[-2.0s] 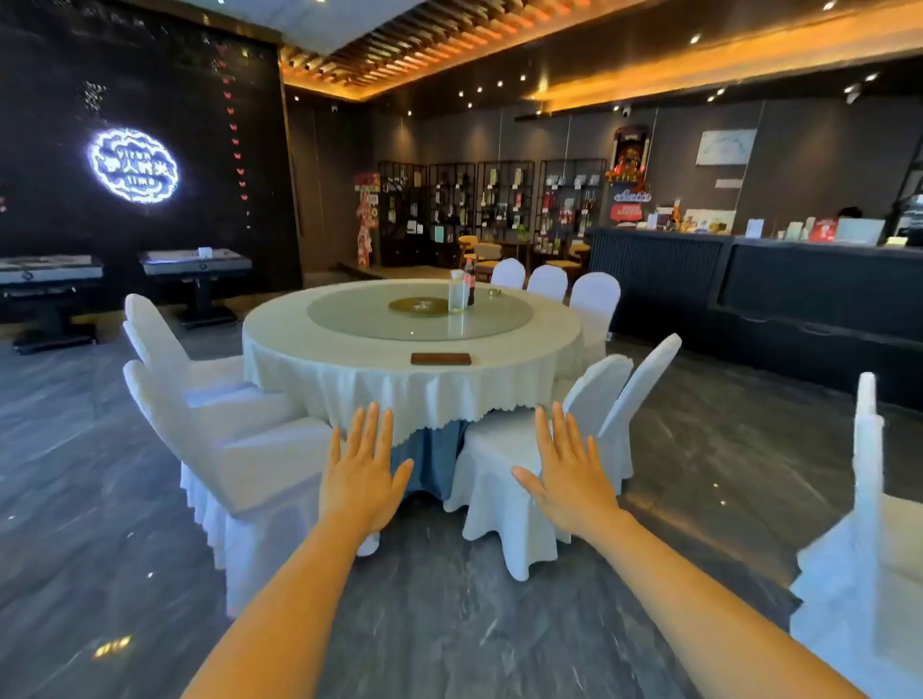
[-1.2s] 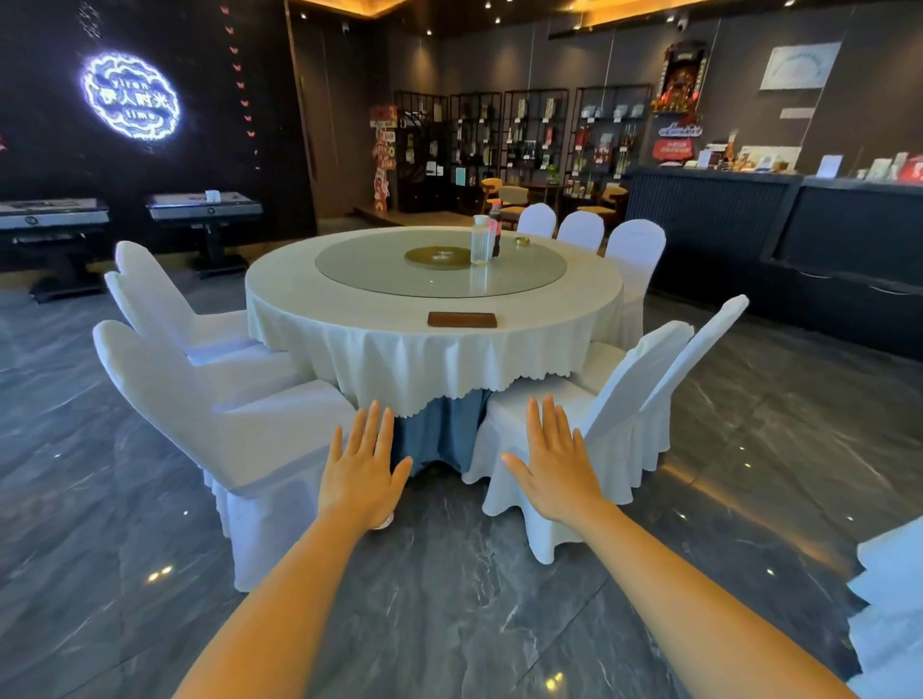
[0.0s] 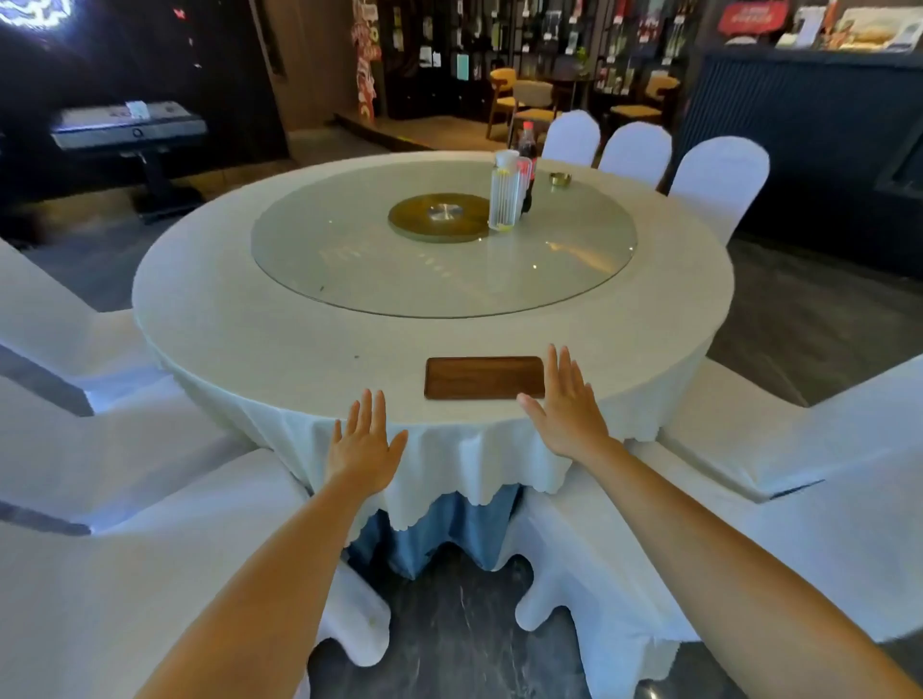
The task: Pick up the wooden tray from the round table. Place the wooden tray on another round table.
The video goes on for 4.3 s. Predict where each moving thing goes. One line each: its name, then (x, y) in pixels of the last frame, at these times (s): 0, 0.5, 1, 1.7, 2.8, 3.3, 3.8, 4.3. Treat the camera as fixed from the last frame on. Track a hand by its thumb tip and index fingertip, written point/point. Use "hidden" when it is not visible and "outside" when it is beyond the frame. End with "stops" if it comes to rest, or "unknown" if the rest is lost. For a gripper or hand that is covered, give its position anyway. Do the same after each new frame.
dark wooden tray: (485, 378) (485, 378) (488, 379) (428, 373) outside outside hidden outside
left hand: (403, 426)/(376, 387) (436, 378)/(404, 363) (440, 373)/(418, 382) (370, 381)/(365, 399) outside unknown
right hand: (522, 390)/(551, 344) (520, 360)/(544, 342) (527, 358)/(542, 358) (465, 350)/(478, 351) outside outside outside outside

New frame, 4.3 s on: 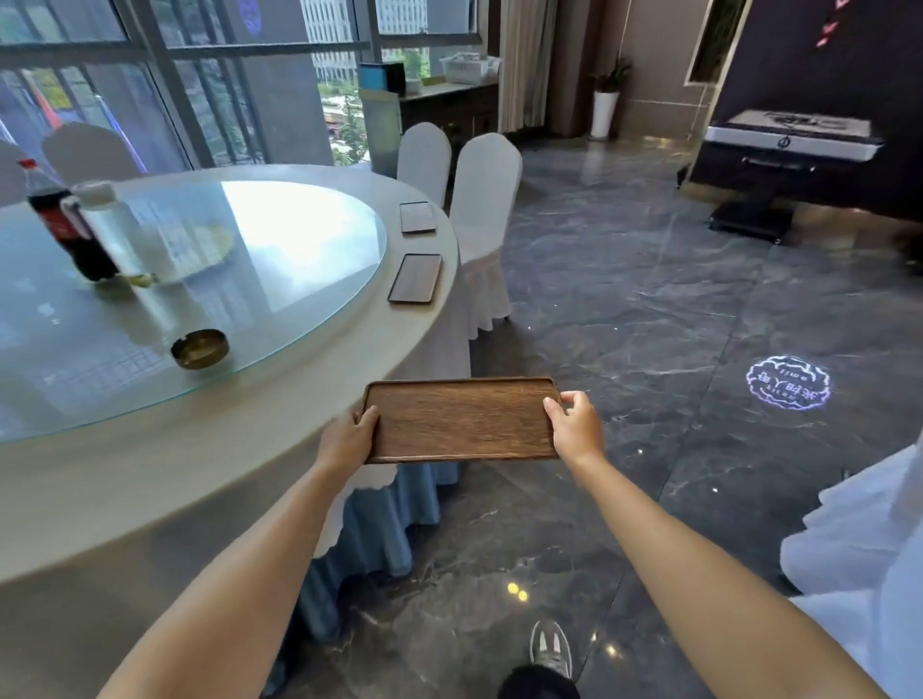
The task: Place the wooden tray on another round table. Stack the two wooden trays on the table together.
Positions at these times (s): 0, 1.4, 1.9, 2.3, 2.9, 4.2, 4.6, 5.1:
dark wooden tray: (460, 419) (384, 246) (401, 261) (417, 269) (418, 273) stops
left hand: (373, 407)/(372, 434) (342, 260)/(348, 280) (376, 281)/(387, 299) (394, 289)/(404, 307) (399, 296)/(408, 313) (402, 222)/(403, 237) (407, 229)/(406, 245) (403, 231)/(403, 246)
right hand: (549, 397)/(557, 400) (409, 221)/(408, 228) (402, 238)/(400, 247) (413, 248)/(413, 257) (415, 251)/(416, 258) (411, 195)/(410, 200) (413, 198)/(414, 205) (411, 201)/(416, 207)

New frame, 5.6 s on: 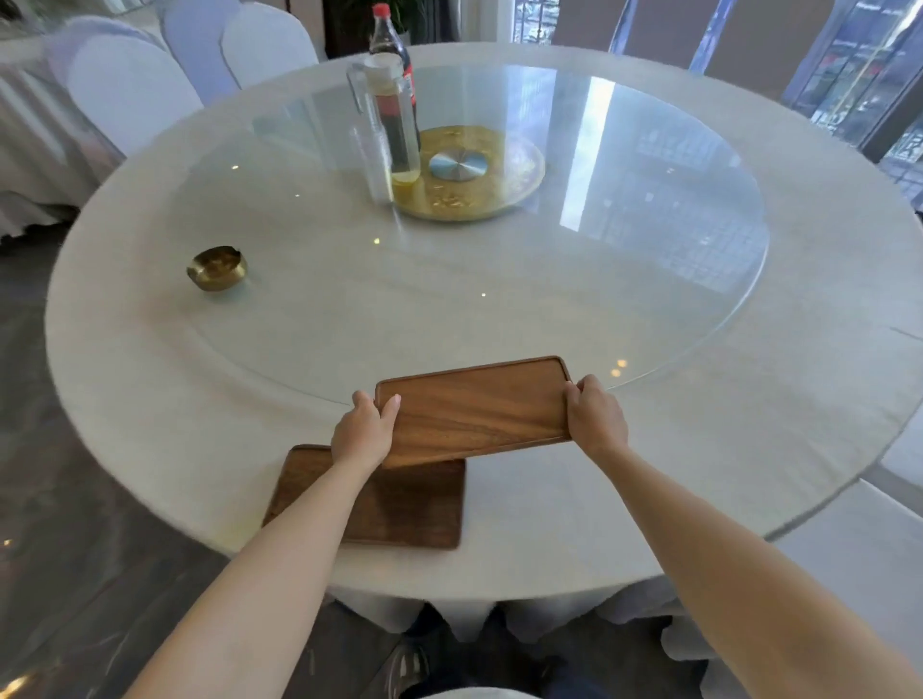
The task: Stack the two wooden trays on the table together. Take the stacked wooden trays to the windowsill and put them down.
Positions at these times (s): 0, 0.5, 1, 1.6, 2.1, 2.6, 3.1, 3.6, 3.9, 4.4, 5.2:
light wooden tray with diagonal grain: (475, 411) (374, 463) (367, 488) (365, 493) (367, 493) (371, 490) (421, 494) outside outside hidden hidden
left hand: (394, 393)/(367, 402) (292, 434)/(282, 446) (282, 453)/(278, 462) (282, 456)/(280, 458) (293, 465)/(275, 469) (317, 472)/(293, 491) (367, 459)/(331, 471) (840, 677)/(736, 631) outside unknown
right hand: (576, 382)/(577, 400) (471, 443)/(476, 464) (467, 470)/(471, 493) (463, 478)/(467, 498) (446, 481)/(483, 480) (435, 481)/(470, 501) (495, 502)/(518, 524) outside unknown

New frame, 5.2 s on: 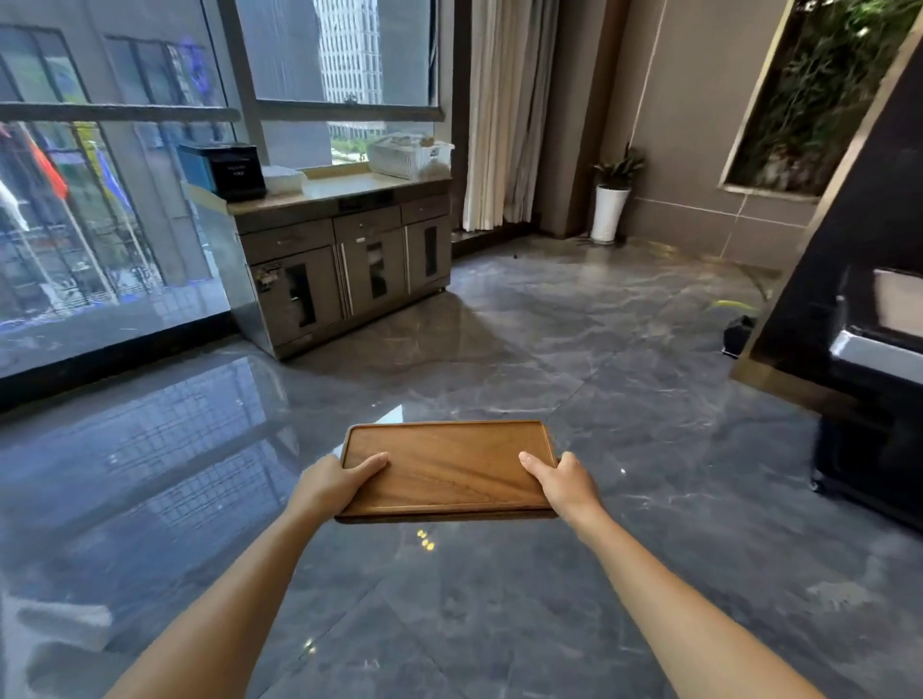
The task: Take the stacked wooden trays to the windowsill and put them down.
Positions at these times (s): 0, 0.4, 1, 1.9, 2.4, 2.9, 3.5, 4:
light wooden tray with diagonal grain: (448, 468) (448, 334) (419, 239) (403, 202) (370, 177) (347, 176) (331, 172) (327, 177)
left hand: (386, 451)/(363, 485) (409, 321)/(389, 351) (393, 230)/(379, 248) (385, 195)/(377, 208) (355, 171)/(348, 184) (335, 172)/(331, 184) (319, 170)/(315, 180) (314, 174)/(309, 184)
right hand: (520, 449)/(543, 468) (496, 315)/(514, 330) (450, 229)/(460, 241) (422, 195)/(428, 203) (386, 171)/(391, 178) (359, 169)/(365, 175) (343, 168)/(349, 171) (338, 171)/(343, 177)

